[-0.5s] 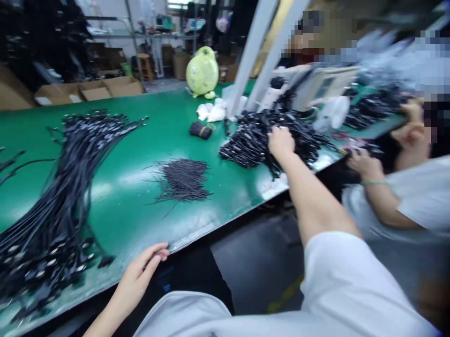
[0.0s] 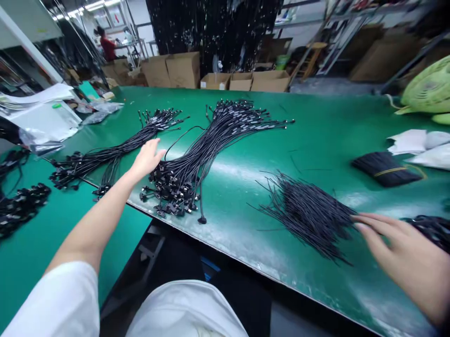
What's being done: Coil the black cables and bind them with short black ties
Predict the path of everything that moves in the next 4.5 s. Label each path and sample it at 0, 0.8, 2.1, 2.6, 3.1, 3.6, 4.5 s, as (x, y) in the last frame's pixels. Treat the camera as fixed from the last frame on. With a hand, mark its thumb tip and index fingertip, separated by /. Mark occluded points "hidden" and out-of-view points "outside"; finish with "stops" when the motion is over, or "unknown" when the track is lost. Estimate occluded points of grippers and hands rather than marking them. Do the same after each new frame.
black cable: hidden (162, 165) (217, 226) (217, 190) (240, 236) (230, 236) (228, 264)
left hand: (167, 157)/(168, 152) (140, 175)/(141, 182) (210, 240)/(219, 248) (166, 188)/(178, 184) (230, 243)/(229, 251) (219, 217)/(214, 237) (231, 288)/(242, 268)
right hand: (358, 224)/(342, 218) (185, 148)/(184, 147) (232, 235)/(244, 238) (294, 248)/(280, 238) (242, 239)/(248, 230) (252, 228)/(244, 236) (230, 237)/(235, 244)

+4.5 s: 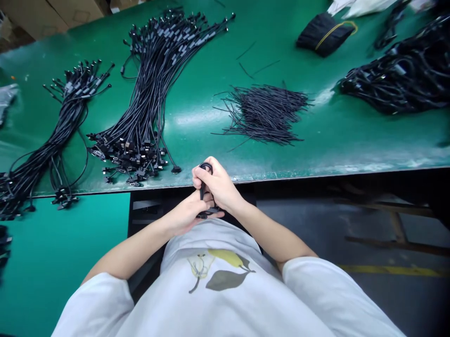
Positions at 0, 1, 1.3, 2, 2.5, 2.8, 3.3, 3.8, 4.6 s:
black cable: (205, 190) (221, 182) (222, 186) (227, 187) (217, 188) (213, 197) (217, 194) (221, 191) (210, 160)
left hand: (214, 205)/(220, 187) (227, 192)/(227, 211) (230, 189)/(231, 196) (228, 190)/(232, 199) (221, 190)/(215, 201) (214, 197)/(211, 207) (224, 192)/(221, 201) (223, 190)/(219, 203) (206, 168)/(215, 164)
right hand: (196, 166)/(206, 171) (215, 157)/(211, 160) (225, 149)/(218, 158) (236, 143)/(225, 161) (221, 196)/(220, 188) (221, 200)/(220, 196) (227, 186)/(231, 191) (226, 193)/(230, 193) (210, 175)/(207, 177)

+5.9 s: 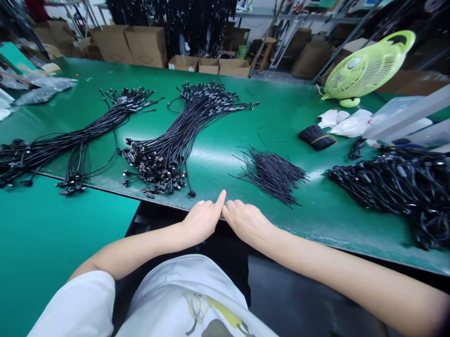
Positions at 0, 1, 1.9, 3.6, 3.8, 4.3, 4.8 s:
black cable: hidden (232, 193) (228, 200) (259, 197) (268, 202) outside hidden
left hand: (214, 212)/(223, 193) (221, 203)/(238, 194) (222, 196)/(232, 216) (250, 200)/(246, 207) (252, 218)/(255, 208) (230, 215)/(237, 212) (168, 172)/(174, 171)
right hand: (233, 211)/(229, 215) (229, 200)/(224, 207) (236, 204)/(234, 215) (259, 201)/(251, 193) (281, 199)/(270, 200) outside (328, 159)/(323, 152)

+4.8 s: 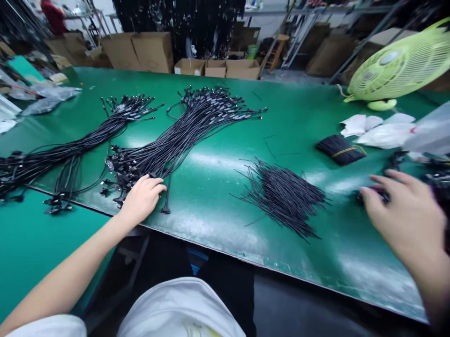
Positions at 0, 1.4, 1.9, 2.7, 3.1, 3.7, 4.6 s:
black cable: hidden (245, 73) (343, 97) (265, 170) (238, 252) (212, 228) (220, 218)
left hand: (159, 192)/(166, 189) (174, 128)/(176, 134) (198, 139)/(194, 143) (165, 156)/(165, 159) (219, 266)/(229, 267) (215, 222)/(221, 231) (205, 232)/(211, 231)
right hand: (356, 186)/(349, 174) (280, 60)/(270, 67) (369, 135)/(374, 131) (377, 239)/(371, 230) (267, 252)/(275, 246) (228, 300)/(238, 306) (259, 281)/(269, 293)

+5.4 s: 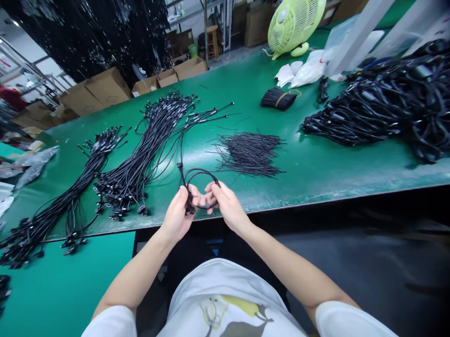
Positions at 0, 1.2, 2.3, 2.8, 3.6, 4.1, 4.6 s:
black cable: (199, 190) (204, 201) (217, 212) (208, 203) (220, 223) (213, 200) (209, 191)
short black tie: hidden hidden hidden hidden hidden (261, 138) (211, 195)
left hand: (185, 184)/(196, 199) (204, 205)/(204, 218) (219, 207)/(224, 220) (210, 207)/(210, 221) (221, 224)/(219, 235) (208, 206)/(209, 217) (204, 198)/(210, 192)
right hand: (211, 184)/(207, 192) (206, 186)/(201, 188) (232, 169)/(216, 189) (224, 201)/(213, 196) (221, 223)/(229, 223) (264, 137)/(264, 138) (216, 191)/(217, 195)

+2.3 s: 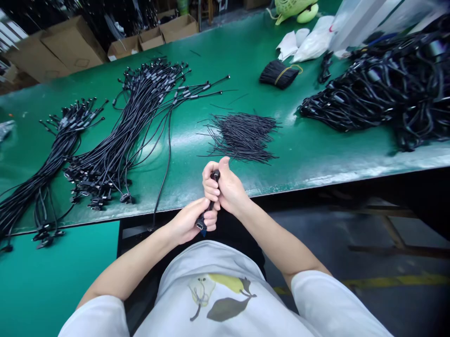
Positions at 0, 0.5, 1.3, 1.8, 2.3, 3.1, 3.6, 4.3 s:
black cable: (209, 201) (199, 191) (210, 210) (204, 187) (200, 177) (190, 217) (189, 197) (202, 185)
short black tie: hidden hidden hidden (257, 119) (203, 182) hidden hidden (202, 190)
left hand: (212, 196)/(216, 209) (202, 195)/(201, 209) (212, 211)/(209, 222) (199, 193)/(200, 204) (195, 185)/(201, 178) (201, 203)/(205, 206) (179, 194)/(196, 201) (203, 200)/(206, 184)
right hand: (229, 154)/(209, 176) (217, 189)/(205, 184) (212, 210)/(219, 210) (261, 118)/(260, 120) (208, 178)/(208, 182) (201, 203)/(207, 204) (190, 184)/(197, 195) (204, 188)/(206, 196)

